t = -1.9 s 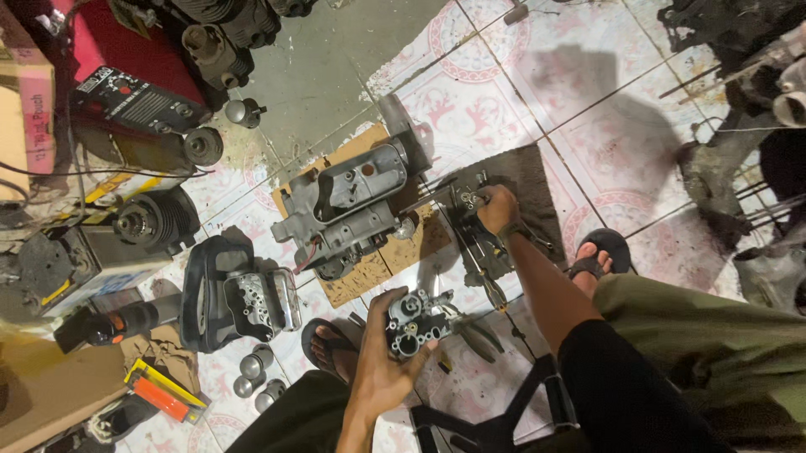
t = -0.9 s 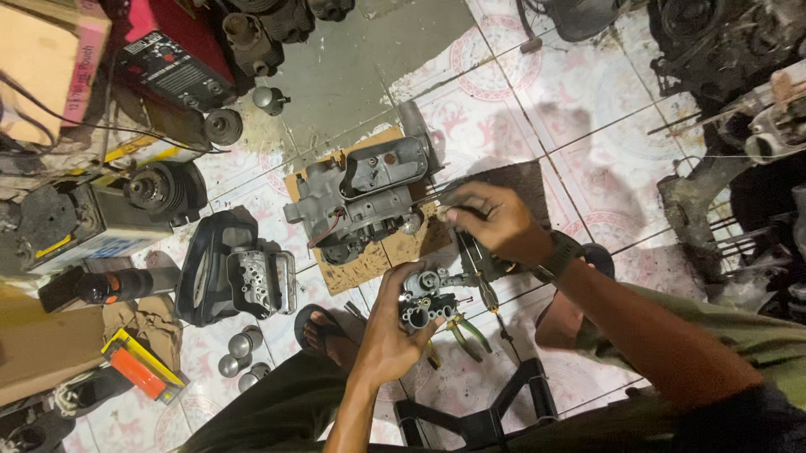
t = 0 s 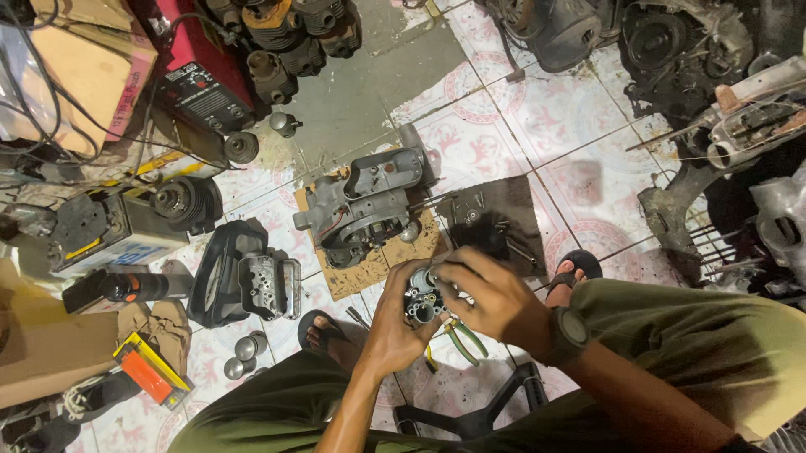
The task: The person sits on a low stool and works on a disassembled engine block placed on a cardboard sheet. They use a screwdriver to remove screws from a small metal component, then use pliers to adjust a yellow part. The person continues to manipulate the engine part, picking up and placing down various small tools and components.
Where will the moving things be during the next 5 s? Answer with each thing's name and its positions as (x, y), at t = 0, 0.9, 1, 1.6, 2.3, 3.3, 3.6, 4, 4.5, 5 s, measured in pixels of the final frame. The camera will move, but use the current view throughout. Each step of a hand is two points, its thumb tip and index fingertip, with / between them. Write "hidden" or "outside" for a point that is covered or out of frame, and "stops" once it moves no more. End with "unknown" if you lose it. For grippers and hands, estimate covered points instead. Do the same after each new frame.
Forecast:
small metal carburetor body: (424, 297) (429, 299) (429, 299) (428, 298) (427, 296) (406, 264) (402, 263) (405, 282) (416, 306) (423, 304)
small round brass-colored filter: (432, 277) (438, 278) (438, 278) (434, 278) (430, 279) (403, 255) (399, 253) (405, 267) (418, 288) (428, 283)
round silver metal cap: hidden hidden hidden hidden hidden (478, 224) (475, 219) (484, 194) (449, 252) (441, 261)
left hand: (446, 311)/(428, 263) (452, 312)/(432, 263) (451, 312)/(431, 263) (449, 312)/(429, 263) (442, 310)/(423, 261) (419, 273)/(397, 242) (414, 273)/(394, 242) (420, 294)/(397, 256) (433, 323)/(413, 273) (441, 325)/(417, 274)
right hand: (440, 286)/(436, 274) (439, 294)/(435, 276) (439, 294)/(435, 275) (439, 291)/(433, 271) (447, 272)/(446, 261) (479, 219)/(484, 219) (479, 215)/(486, 221) (487, 197)/(494, 203) (459, 258)/(461, 260) (453, 270)/(456, 260)

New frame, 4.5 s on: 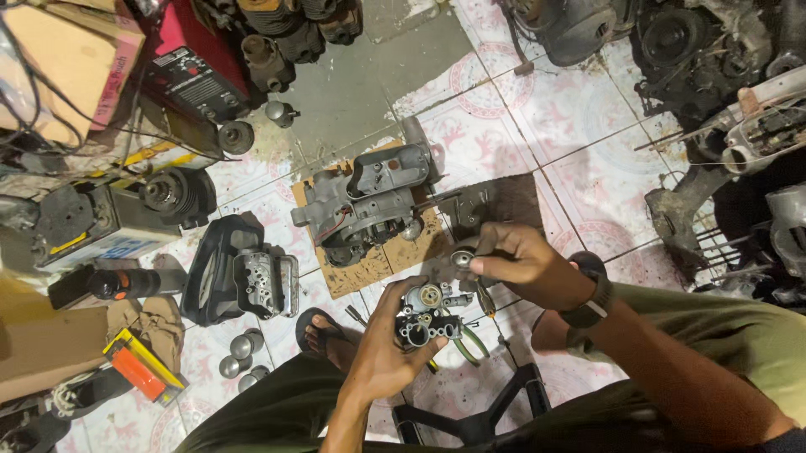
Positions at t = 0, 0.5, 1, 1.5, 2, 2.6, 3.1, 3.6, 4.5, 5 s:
small metal carburetor body: (427, 315) (435, 313) (437, 317) (438, 320) (447, 325) (432, 308) (422, 291) (424, 287) (420, 281) (428, 305)
round silver metal cap: (462, 258) (453, 267) (444, 292) (444, 299) (446, 306) (434, 299) (418, 284) (417, 281) (413, 274) (426, 295)
left hand: (445, 334)/(423, 279) (454, 336)/(428, 280) (459, 337)/(433, 281) (458, 338)/(436, 282) (452, 347)/(437, 281) (430, 299)/(432, 288) (412, 287)/(411, 278) (410, 283)/(411, 275) (411, 279)/(407, 268) (422, 306)/(420, 283)
right hand: (473, 265)/(475, 266) (466, 277)/(469, 266) (455, 304)/(440, 278) (449, 317)/(443, 293) (449, 324)/(440, 300) (472, 270)/(460, 255) (483, 216)/(486, 213) (483, 235)/(486, 229) (472, 202)/(470, 200) (446, 214)/(450, 202)

